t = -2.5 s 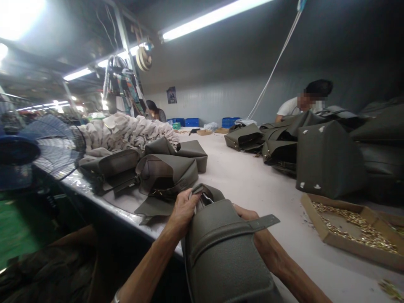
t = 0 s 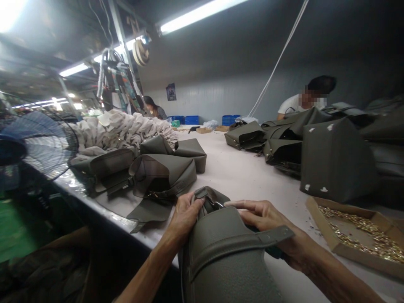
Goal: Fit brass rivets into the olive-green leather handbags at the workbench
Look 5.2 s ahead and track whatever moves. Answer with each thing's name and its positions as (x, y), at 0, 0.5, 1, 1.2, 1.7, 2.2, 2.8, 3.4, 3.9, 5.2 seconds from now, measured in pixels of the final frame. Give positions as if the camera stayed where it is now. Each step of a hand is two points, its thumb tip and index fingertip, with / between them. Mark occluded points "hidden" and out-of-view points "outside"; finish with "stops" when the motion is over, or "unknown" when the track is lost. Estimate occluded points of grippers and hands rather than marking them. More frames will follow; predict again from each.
olive-green leather handbag: (226, 256) (226, 254) (226, 249) (226, 249) (226, 251) (225, 250) (224, 247) (223, 263) (225, 267) (236, 282)
green-handled hand tool: (265, 244) (256, 234) (249, 226) (265, 242) (261, 243) (258, 245) hidden hidden hidden hidden
right hand: (230, 211)/(222, 208) (221, 215)/(213, 205) (231, 206)/(223, 201) (233, 212)/(222, 210) (224, 222)/(218, 208) (234, 212)/(226, 206) (233, 235)/(219, 227) (220, 235)/(232, 246) (240, 253)/(228, 249) (229, 206)/(219, 202)

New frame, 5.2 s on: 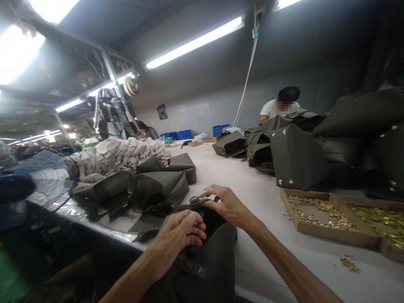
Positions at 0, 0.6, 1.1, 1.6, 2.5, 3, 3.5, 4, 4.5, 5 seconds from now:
olive-green leather handbag: (208, 252) (180, 281) (178, 282) (178, 281) (183, 265) (187, 264) (197, 250) (211, 239) (209, 238) (182, 248)
left hand: (200, 212)/(205, 225) (180, 233)/(180, 253) (177, 246)/(177, 261) (179, 255)/(183, 261) (200, 216)/(206, 218) (195, 211)/(201, 223) (192, 214)/(191, 195) (201, 203)/(206, 198) (197, 210)/(203, 206) (166, 221)/(164, 220)
right hand: (205, 203)/(197, 201) (192, 257)/(183, 240) (192, 272)/(181, 254) (190, 274)/(181, 261) (212, 227)/(209, 209) (208, 220)/(199, 213) (196, 196)/(200, 205) (207, 201)/(211, 212) (209, 201)/(208, 201) unknown

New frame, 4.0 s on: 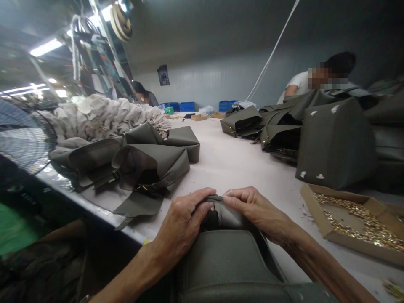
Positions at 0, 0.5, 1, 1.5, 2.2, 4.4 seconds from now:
olive-green leather handbag: (226, 257) (224, 259) (181, 267) (221, 285) (254, 290) (269, 300)
green-handled hand tool: (242, 228) (242, 228) (242, 228) (242, 228) hidden (281, 272)
left hand: (212, 200)/(219, 192) (206, 210)/(215, 203) (158, 224)/(156, 217) (170, 242)/(172, 236) (214, 213)/(213, 205) (219, 223)/(223, 217)
right hand: (222, 198)/(225, 212) (225, 200)/(225, 201) unknown

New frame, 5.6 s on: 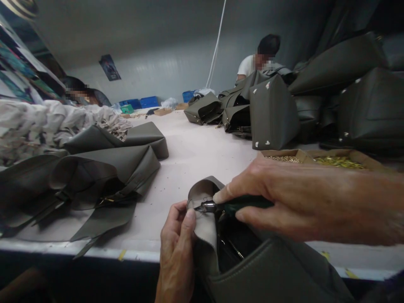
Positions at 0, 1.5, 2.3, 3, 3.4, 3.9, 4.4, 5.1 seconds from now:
olive-green leather handbag: (256, 261) (255, 251) (248, 237) (246, 239) (252, 243) (248, 244) (247, 244) (236, 237)
green-handled hand tool: (237, 205) (248, 194) (239, 181) (240, 193) (243, 183) (247, 196) (250, 207) (231, 201)
left hand: (195, 206)/(195, 203) (201, 203)/(198, 202) (203, 200)/(198, 207) (186, 197)/(187, 218) (193, 206)/(192, 214) (192, 201)/(192, 217) stops
right hand: (241, 207)/(230, 212) (231, 189)/(237, 200) (232, 149)/(232, 194) (229, 192)/(230, 205) (224, 181)/(224, 196) unknown

